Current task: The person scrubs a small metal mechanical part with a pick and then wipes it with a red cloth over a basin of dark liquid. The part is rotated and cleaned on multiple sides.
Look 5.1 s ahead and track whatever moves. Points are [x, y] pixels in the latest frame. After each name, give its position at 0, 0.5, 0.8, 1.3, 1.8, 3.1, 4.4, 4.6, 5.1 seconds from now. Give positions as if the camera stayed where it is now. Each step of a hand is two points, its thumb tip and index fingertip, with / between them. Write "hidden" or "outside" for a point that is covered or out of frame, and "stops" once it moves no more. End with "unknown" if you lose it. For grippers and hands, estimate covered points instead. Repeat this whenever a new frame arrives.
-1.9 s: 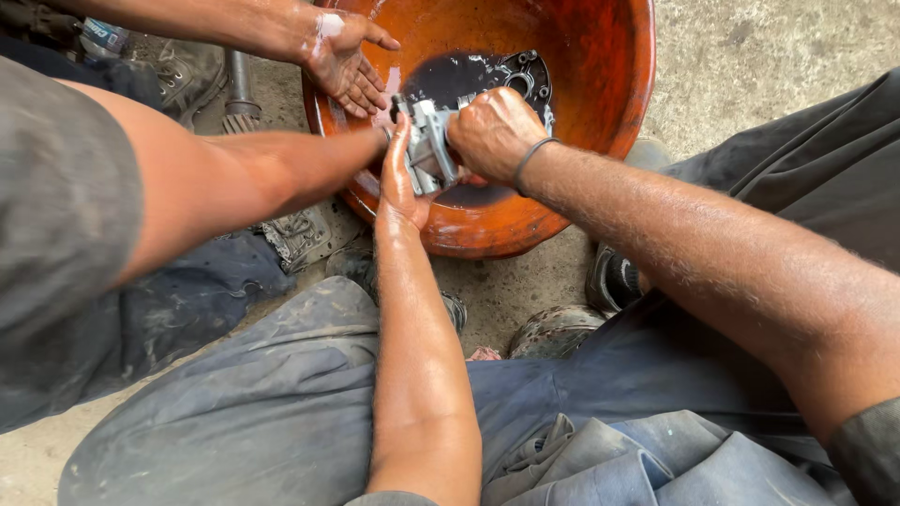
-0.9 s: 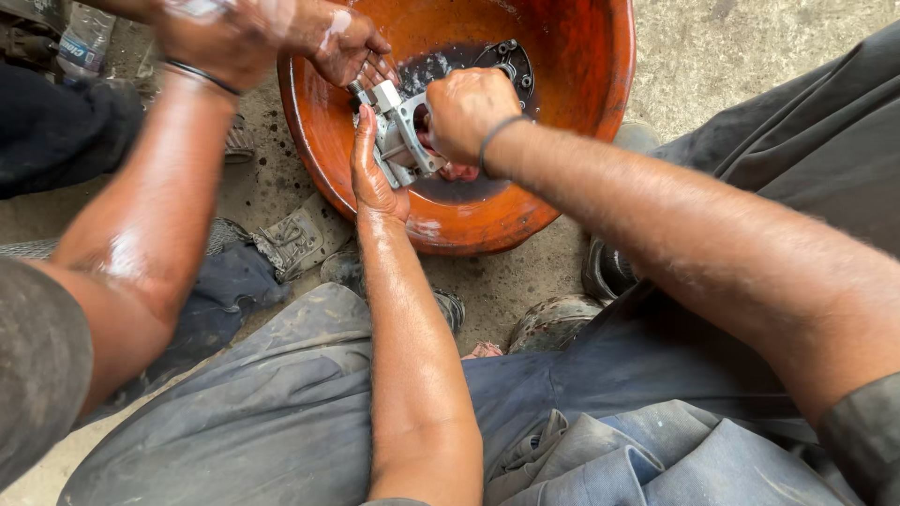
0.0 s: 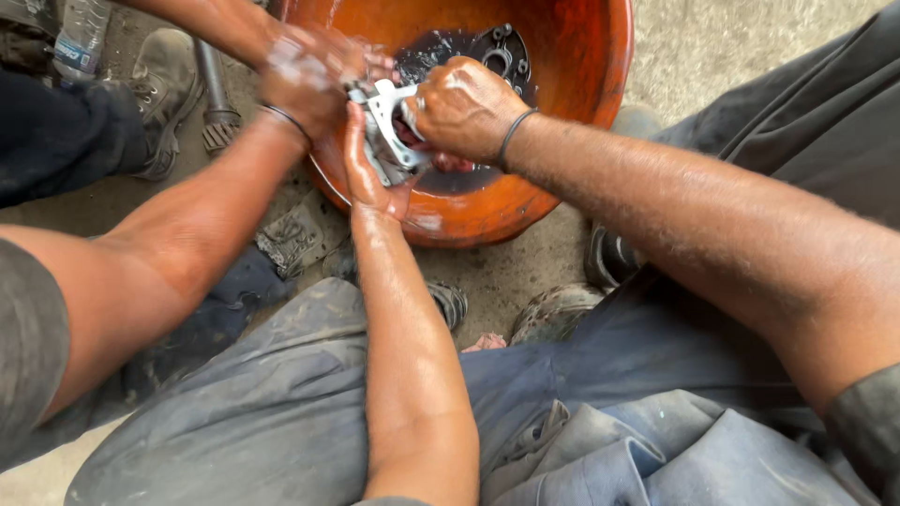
silver metal pump housing: [388, 131] [388, 133] [379, 124] [376, 129] [377, 121] [363, 138] [375, 137] [377, 134] [384, 147]
red cloth: [447, 160] [442, 164] [437, 158] [428, 149] [444, 159] [432, 82] [427, 81] [443, 108] [468, 130]
thin flat metal pick: hidden hidden hidden hidden hidden hidden hidden [415, 16] [490, 93]
left hand: [347, 106]/[391, 94] [345, 114]/[389, 96] [340, 97]/[369, 84] [328, 103]/[374, 85] [337, 97]/[365, 84] [258, 79]/[298, 39] [270, 87]/[315, 49] [274, 92]/[321, 50] [329, 148]/[347, 130]
right hand: [442, 144]/[451, 125] [435, 141]/[430, 112] [441, 147]/[436, 131] [422, 130]/[406, 98] [433, 135]/[435, 123] [419, 15]/[421, 16] [383, 6]/[391, 11] [412, 51]/[431, 49] [497, 128]/[510, 116]

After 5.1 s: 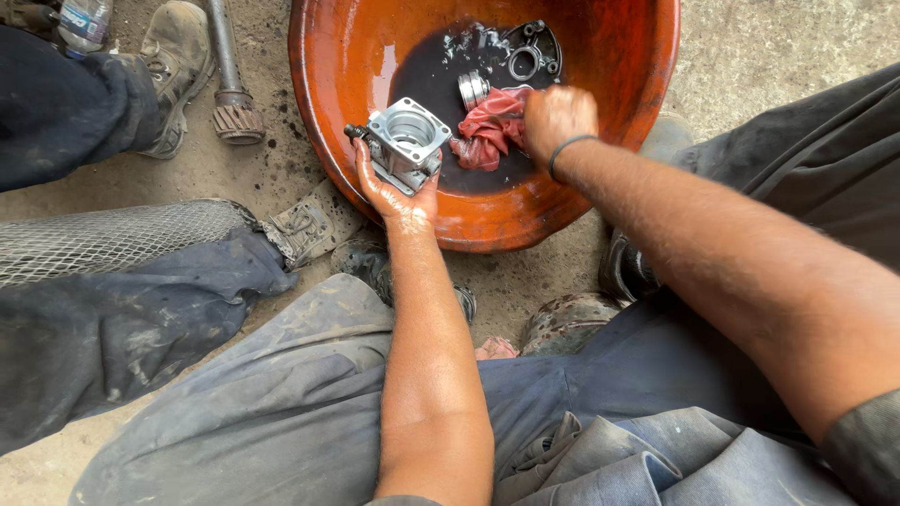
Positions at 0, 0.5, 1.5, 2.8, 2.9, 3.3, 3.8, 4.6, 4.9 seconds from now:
silver metal pump housing: [406, 142] [389, 131] [367, 128] [370, 106] [374, 107] [372, 110] [338, 122] [360, 120] [339, 124]
red cloth: [492, 129] [480, 124] [338, 99] [393, 86] [406, 81] [456, 170] [404, 129] [366, 132] [405, 146]
thin flat metal pick: [517, 93] hidden hidden [343, 132] [360, 124] [346, 136] [321, 55] [339, 154] [350, 148]
left hand: [352, 140]/[369, 122] [331, 131]/[353, 112] [306, 128]/[334, 81] [313, 114]/[342, 79] [317, 112]/[342, 79] [314, 113]/[344, 72] [289, 130]/[329, 75] [301, 138]/[330, 75] [282, 123]/[340, 62]
right hand: [522, 129]/[536, 117] [502, 150]/[522, 135] [255, 50]/[307, 92] [394, 130]/[395, 108] [412, 130]/[414, 108] [400, 142]/[399, 142] [378, 117]/[373, 92] [385, 170]/[378, 153] [353, 120]/[362, 85]

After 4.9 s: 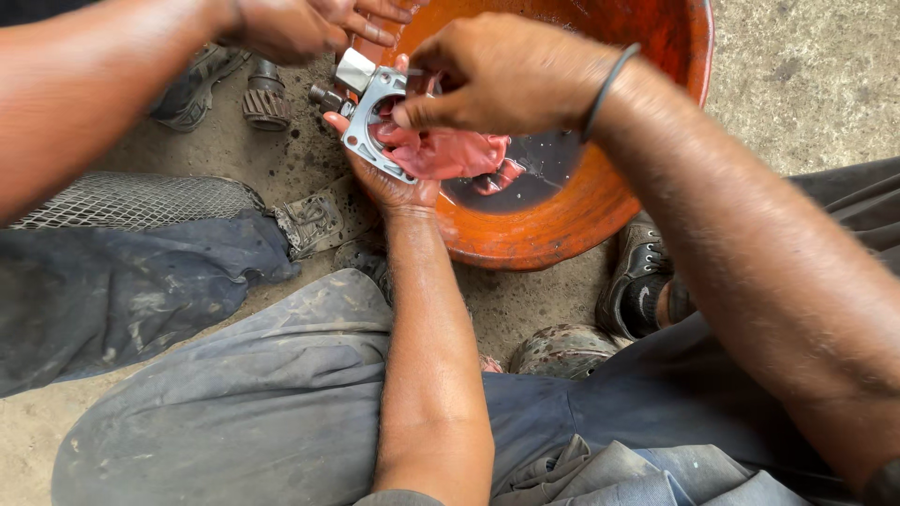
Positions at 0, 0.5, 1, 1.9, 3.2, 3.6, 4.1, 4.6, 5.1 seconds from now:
silver metal pump housing: [380, 121] [385, 114] [396, 107] [392, 95] [414, 84] [411, 87] [413, 83] [413, 101] [419, 108]
red cloth: [450, 149] [441, 148] [416, 141] [418, 111] [481, 163] [427, 107] [477, 173] [422, 116] [426, 124]
thin flat metal pick: [393, 143] [419, 135] hidden hidden hidden hidden hidden hidden hidden
left hand: [324, 110]/[394, 63] [332, 112]/[383, 81] [334, 104]/[392, 67] [327, 76]/[377, 60] [363, 63]/[385, 51] [357, 74]/[375, 59] outside [346, 58]/[383, 36] [362, 97]/[408, 94]
right hand: [409, 115]/[419, 86] [458, 104]/[468, 99] [434, 144]/[447, 134] [421, 129]/[418, 121] [451, 117]/[455, 120] [429, 120]/[426, 112] [432, 115]/[424, 107] [434, 126]/[423, 114] [446, 132]/[436, 127]

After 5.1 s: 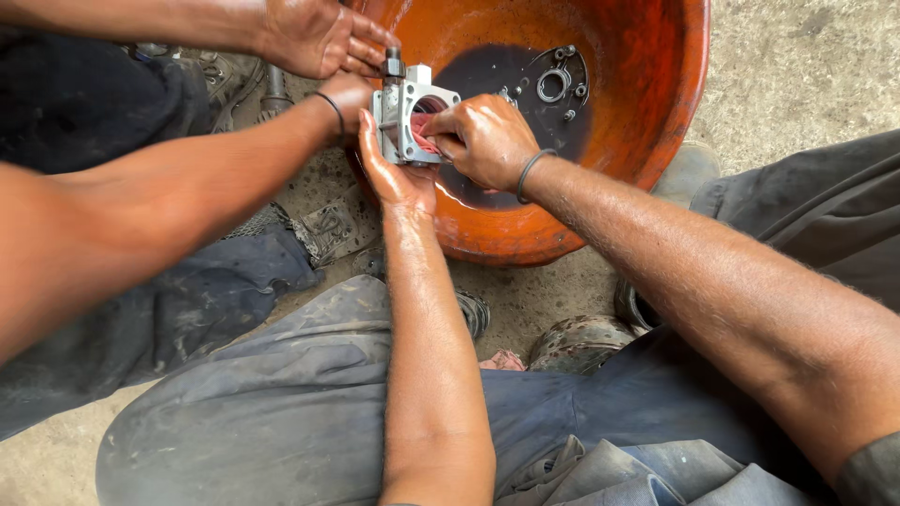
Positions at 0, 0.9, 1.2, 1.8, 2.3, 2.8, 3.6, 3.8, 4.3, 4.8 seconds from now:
silver metal pump housing: [412, 118] [388, 108] [406, 137] [427, 164] [419, 168] [416, 154] [415, 142] [403, 145] [398, 141] [416, 151]
red cloth: [425, 131] [430, 137] [443, 105] [449, 99] [474, 131] [474, 131] [477, 122] [463, 118] [439, 201] [446, 235]
thin flat metal pick: hidden hidden [424, 44] [427, 32] [460, 68] [480, 107] [472, 33] [455, 55] [391, 135] [417, 204]
left hand: [356, 115]/[401, 106] [323, 108]/[368, 85] [294, 49]/[350, 12] [389, 151]/[430, 112] [365, 84]/[402, 77] [364, 161]/[390, 130] [363, 153]/[392, 114] [356, 162]/[377, 120] [353, 158]/[383, 119] [356, 161]/[391, 129]
right hand: [434, 141]/[426, 136] [417, 122]/[409, 118] [427, 55]/[425, 52] [441, 43]/[467, 59] [469, 75]/[468, 83] [482, 122]/[494, 104] [467, 66]/[479, 59] [448, 45]/[462, 33] [384, 157]/[391, 139] [445, 203]/[419, 185]

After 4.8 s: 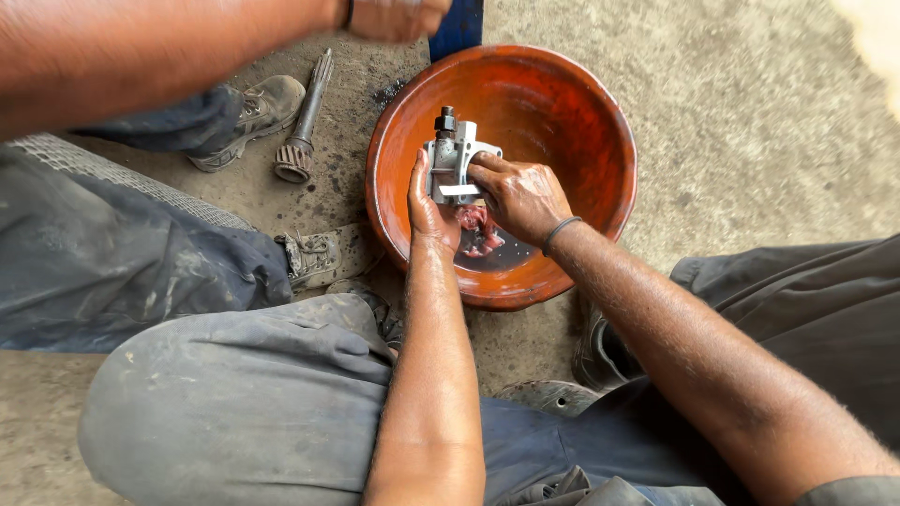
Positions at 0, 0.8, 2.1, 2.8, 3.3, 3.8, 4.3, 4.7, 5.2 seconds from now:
silver metal pump housing: [460, 160] [431, 155] [437, 173] [419, 193] [419, 196] [429, 201] [418, 209] stops
red cloth: [475, 222] [462, 223] [454, 227] [491, 130] [443, 190] [435, 215] [467, 222] [478, 244] [470, 239]
thin flat metal pick: [460, 190] [447, 202] [478, 172] [534, 51] hidden hidden hidden [483, 248] [471, 196]
left hand: [413, 150]/[442, 142] [395, 134]/[402, 139] [413, 142]/[418, 147] [381, 181]/[409, 167] [391, 190]/[422, 173] [395, 204]/[427, 191] [377, 203]/[405, 197] stops
right hand: [483, 194]/[468, 174] [464, 200]/[442, 181] [451, 197]/[452, 201] [499, 76]/[483, 67] [425, 155]/[426, 139] [440, 210]/[458, 193] [460, 209]/[462, 209] [500, 248]/[500, 238] [476, 269]/[477, 266]

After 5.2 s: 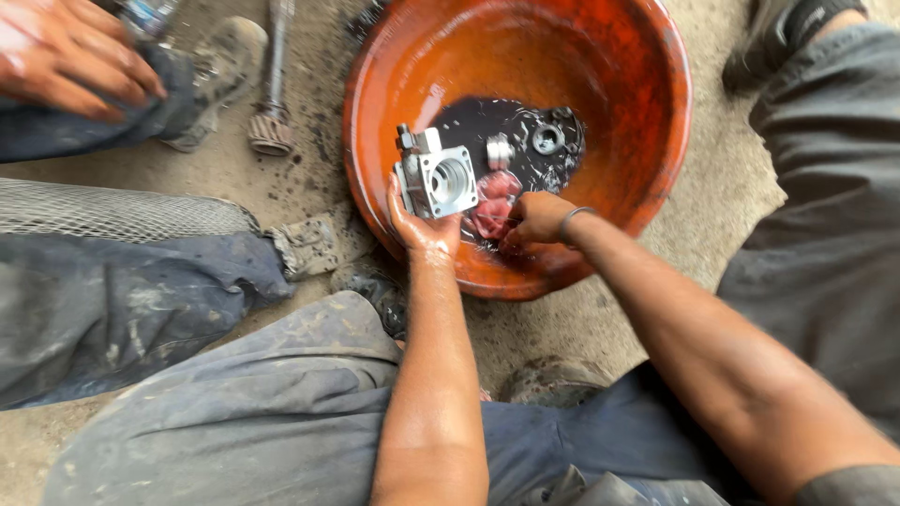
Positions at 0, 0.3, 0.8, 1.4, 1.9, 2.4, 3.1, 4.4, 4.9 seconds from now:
silver metal pump housing: [437, 180] [419, 165] [446, 160] [452, 166] [431, 165] [438, 159] [435, 163] [447, 155] [449, 159]
red cloth: [495, 204] [484, 184] [448, 98] [479, 212] [462, 168] [447, 163] [458, 167] [486, 214] [482, 219]
thin flat metal pick: [491, 163] [471, 122] [459, 149] [447, 175] [453, 180] [460, 184] hidden hidden hidden
left hand: [387, 177]/[407, 159] [373, 172]/[401, 142] [407, 162]/[428, 137] [420, 155]/[443, 137] [388, 159]/[411, 132] [400, 147]/[421, 139] [419, 152]/[408, 129] [434, 127]/[425, 116] [445, 126]/[427, 113]
right hand: [504, 242]/[505, 235] [487, 167]/[480, 172] [447, 92]/[446, 96] [470, 180]/[472, 164] [482, 149]/[480, 123] [474, 166]/[466, 145] [475, 188]/[477, 169] [471, 164]/[470, 171] [471, 164]/[475, 176]

